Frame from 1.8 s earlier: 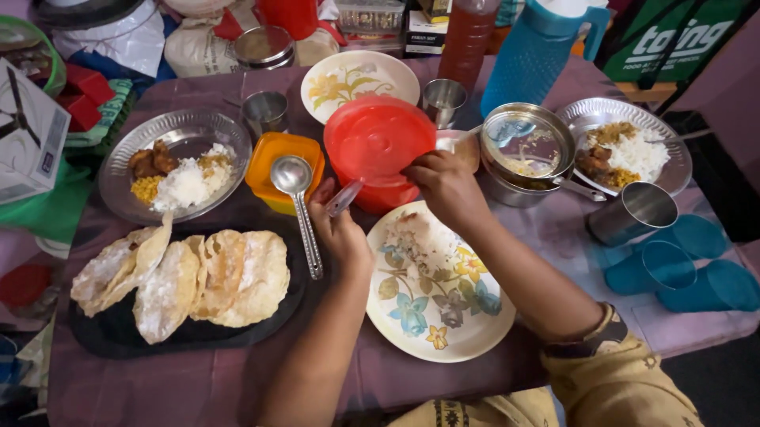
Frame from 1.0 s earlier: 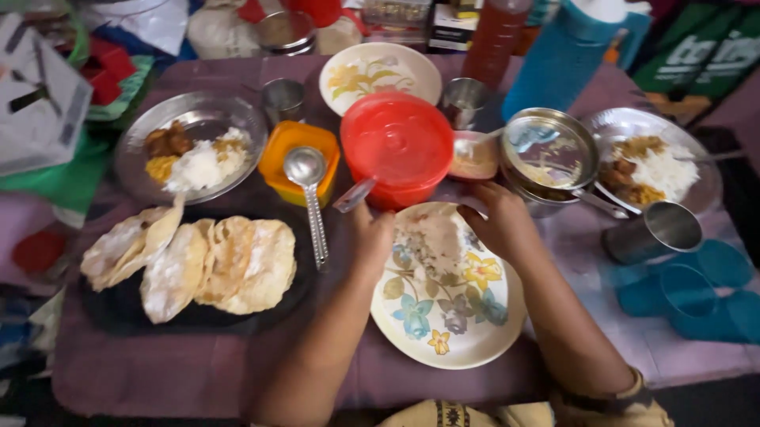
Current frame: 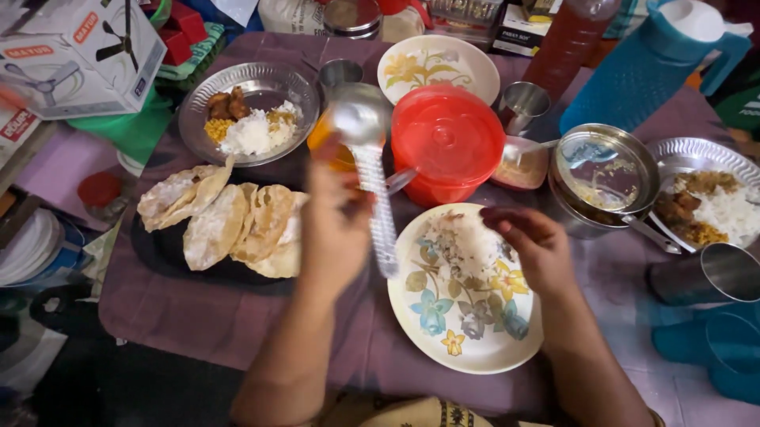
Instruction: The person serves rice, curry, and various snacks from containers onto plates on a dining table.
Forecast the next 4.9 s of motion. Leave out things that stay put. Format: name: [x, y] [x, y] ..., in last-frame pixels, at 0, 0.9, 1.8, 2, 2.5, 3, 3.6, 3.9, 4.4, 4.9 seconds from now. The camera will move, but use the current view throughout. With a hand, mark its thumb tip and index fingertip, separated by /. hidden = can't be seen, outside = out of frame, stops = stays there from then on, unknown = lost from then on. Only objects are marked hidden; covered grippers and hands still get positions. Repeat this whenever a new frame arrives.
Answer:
long steel serving ladle: [370, 172] [520, 169] [534, 169] [538, 167] [531, 163] [525, 164] [560, 170] [584, 174] [543, 213] [521, 231]
orange square lid: [332, 136] [351, 129] [424, 100] [441, 118] [433, 129] stops
yellow container of meat curry: [340, 160] [340, 160] [340, 160] [340, 160] [340, 160] [353, 150] [569, 201] [539, 216] [509, 215] [491, 239]
left hand: [374, 197]/[335, 135] [372, 160]/[321, 102] [425, 141]/[396, 66] [448, 149]/[430, 59] [370, 167]/[298, 132] [375, 170]/[308, 132] [471, 248]/[352, 159] [494, 261]/[445, 169] [482, 256]/[435, 174] [449, 252]/[443, 180]
right hand: [503, 227]/[496, 215] [515, 210]/[515, 196] [525, 206]/[526, 192] [529, 205]/[530, 191] [535, 202]/[533, 189] [543, 199]/[541, 186] [612, 211]/[578, 189] [593, 203]/[606, 198] [586, 230]/[583, 219] [545, 240]/[534, 232]

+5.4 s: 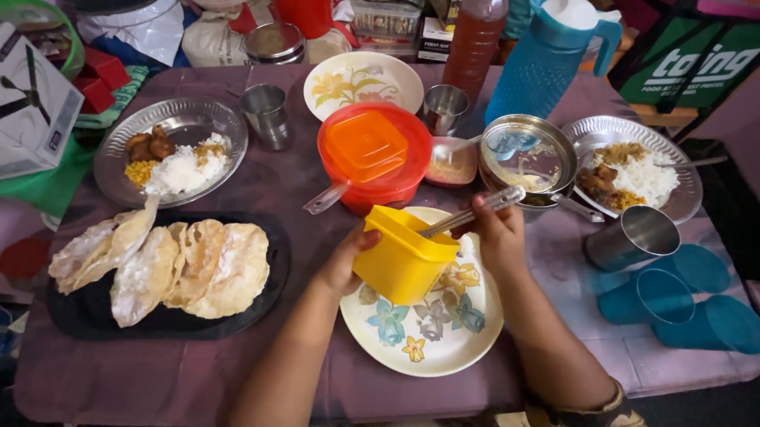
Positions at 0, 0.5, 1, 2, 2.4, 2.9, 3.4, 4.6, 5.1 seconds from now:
long steel serving ladle: [454, 221] [467, 215] [456, 217] [525, 225] [525, 244] [521, 237] [522, 210] [469, 223] [529, 226]
yellow container of meat curry: [404, 255] [413, 263] [409, 257] [416, 248] [415, 242] [408, 243] [406, 242] [399, 263] [393, 249]
left hand: [380, 236]/[399, 211] [393, 274]/[407, 213] [391, 277]/[397, 209] [386, 280]/[387, 200] [383, 274]/[383, 193] [382, 277]/[379, 193] [387, 280]/[381, 193] [377, 271]/[400, 215] [359, 259]/[379, 204]
right hand: [482, 202]/[475, 207] [504, 192]/[493, 196] [491, 195]/[478, 203] [567, 207]/[554, 213] [547, 234]/[538, 240] [534, 231]/[531, 230] [561, 212]/[550, 204] [504, 204]/[492, 213] [566, 204]/[554, 208]

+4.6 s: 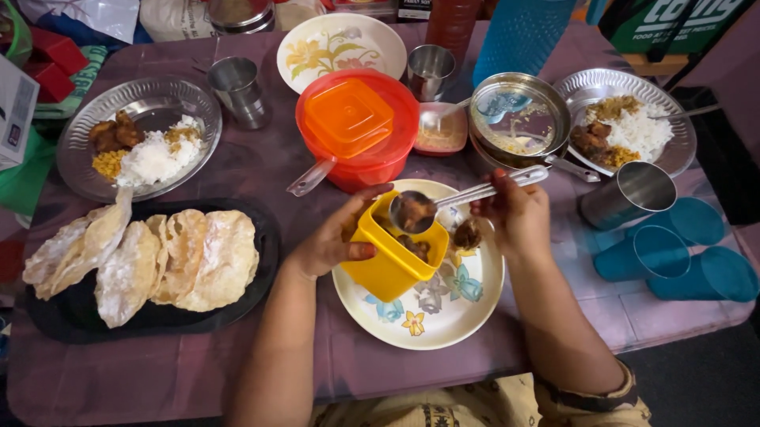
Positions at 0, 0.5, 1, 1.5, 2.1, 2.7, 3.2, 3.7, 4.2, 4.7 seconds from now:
long steel serving ladle: [465, 196] [528, 195] [510, 194] [519, 202] [466, 213] [462, 218] [465, 203] [478, 199] [532, 189] [509, 228]
yellow container of meat curry: [395, 247] [387, 232] [387, 227] [386, 219] [398, 224] [384, 239] [397, 238] [400, 234] [399, 230] [402, 223]
left hand: [372, 253]/[393, 191] [353, 242]/[370, 181] [349, 240]/[365, 175] [356, 250]/[357, 169] [374, 269]/[371, 171] [365, 236]/[380, 180] [375, 255]/[384, 180] [379, 259]/[383, 178] [375, 252]/[376, 174] [374, 251]/[369, 167]
right hand: [502, 173]/[490, 184] [567, 169]/[554, 175] [528, 177]/[521, 181] [539, 194]/[536, 196] [491, 208]/[487, 206] [486, 204]/[477, 207] [503, 180]/[492, 189] [521, 185]/[506, 189] [580, 177]/[565, 182] [527, 235]/[524, 233]

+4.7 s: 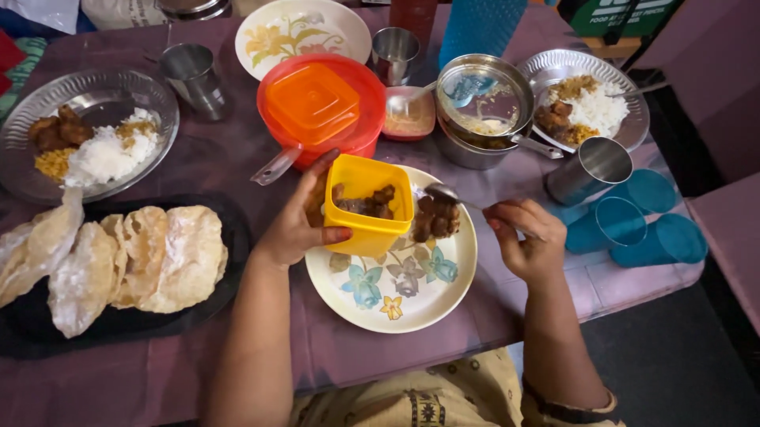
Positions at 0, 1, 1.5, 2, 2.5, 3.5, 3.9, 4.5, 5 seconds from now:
long steel serving ladle: [477, 208] [461, 117] [457, 118] [447, 123] [438, 126] [442, 128] [444, 127] [405, 121] [327, 134]
orange square lid: [311, 103] [311, 103] [311, 103] [311, 103] [326, 101] [230, 115] [235, 126] [233, 139] [235, 131]
yellow container of meat curry: [368, 205] [321, 222] [182, 138] [238, 156] stops
left hand: [345, 238]/[336, 154] [305, 300]/[286, 158] [222, 135]/[141, 131] [239, 146]/[190, 116] [333, 141]/[312, 65] [232, 158]/[210, 92] [230, 154]/[232, 114] [274, 163]/[272, 136] [317, 210]/[272, 177]
right hand: [495, 213]/[493, 212] [514, 131]/[500, 128] [500, 141]/[499, 131] [489, 146]/[489, 135] [479, 148]/[479, 136] [483, 150]/[482, 140] [486, 151]/[485, 140] [429, 158]/[429, 137] [405, 162]/[404, 129]

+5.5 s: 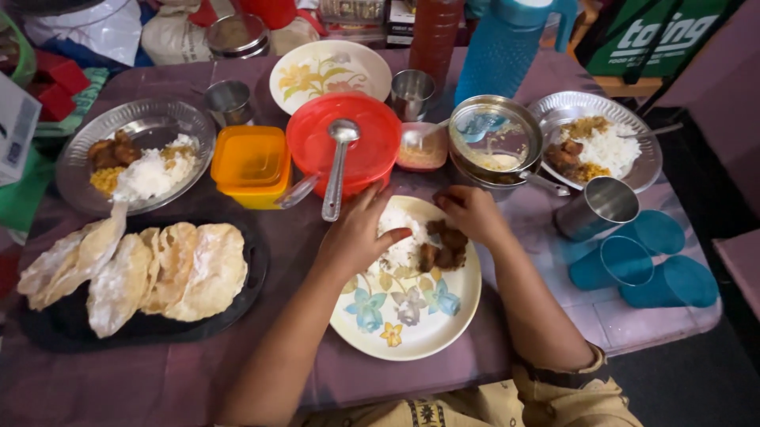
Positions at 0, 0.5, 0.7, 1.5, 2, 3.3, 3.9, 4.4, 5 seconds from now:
cream plate with blue flowers: [403, 279] [403, 279] [403, 279] [403, 279] [403, 279] [409, 273] [420, 275] stops
small clear plastic lid: [422, 145] [417, 142] [416, 137] [392, 122] [365, 125] stops
small red container of yellow snack: [422, 153] [422, 153] [422, 153] [422, 153] [422, 153] [422, 165] [433, 177] [406, 210] [424, 219]
small steel spoon: [430, 132] hidden hidden hidden [433, 158] [434, 147] [441, 154] [403, 185] [440, 193]
left hand: [410, 234]/[392, 186] [396, 221]/[374, 175] [396, 220]/[374, 175] [389, 216]/[368, 185] [387, 218]/[365, 187] [333, 295]/[332, 251] [403, 227]/[378, 187] [425, 249]/[370, 166] [435, 259]/[391, 172]
right hand: [442, 202]/[442, 195] [421, 163]/[424, 119] [412, 173]/[422, 116] [390, 167]/[400, 86] [435, 148]/[448, 144] [445, 175]/[441, 168] [465, 180]/[460, 173] [440, 214]/[431, 204] [463, 179]/[456, 176]

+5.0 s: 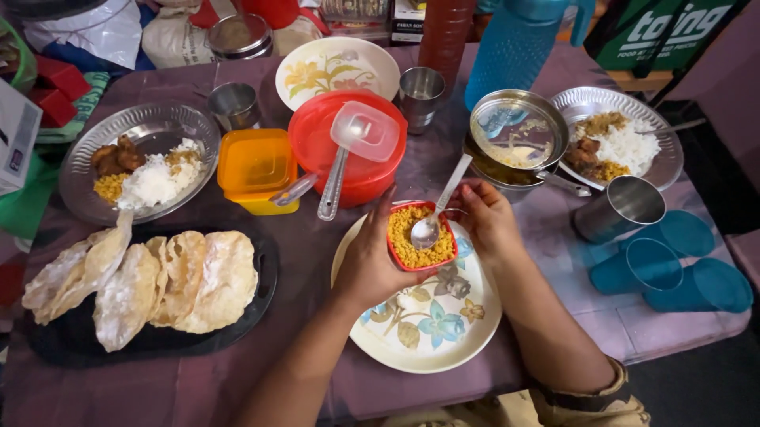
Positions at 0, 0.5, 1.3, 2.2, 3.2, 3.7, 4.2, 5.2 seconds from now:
small red container of yellow snack: [420, 237] [407, 227] [405, 220] [412, 228] [396, 223] [393, 222] [399, 230] [409, 239]
small steel spoon: [439, 205] [439, 213] [441, 216] [457, 204] [482, 222] [469, 224] [462, 196] [449, 214]
left hand: [435, 275]/[387, 184] [424, 264]/[371, 177] [424, 248]/[372, 180] [425, 264]/[380, 181] [411, 256]/[366, 181] [409, 254]/[362, 178] [411, 264]/[370, 182] [415, 275]/[387, 196]
right hand: [465, 188]/[457, 185] [468, 205]/[463, 201] [445, 212]/[447, 211] [463, 195]/[454, 200] [487, 207]/[485, 213] [480, 222]/[477, 217] [488, 201]/[483, 196] [445, 209]/[439, 212]

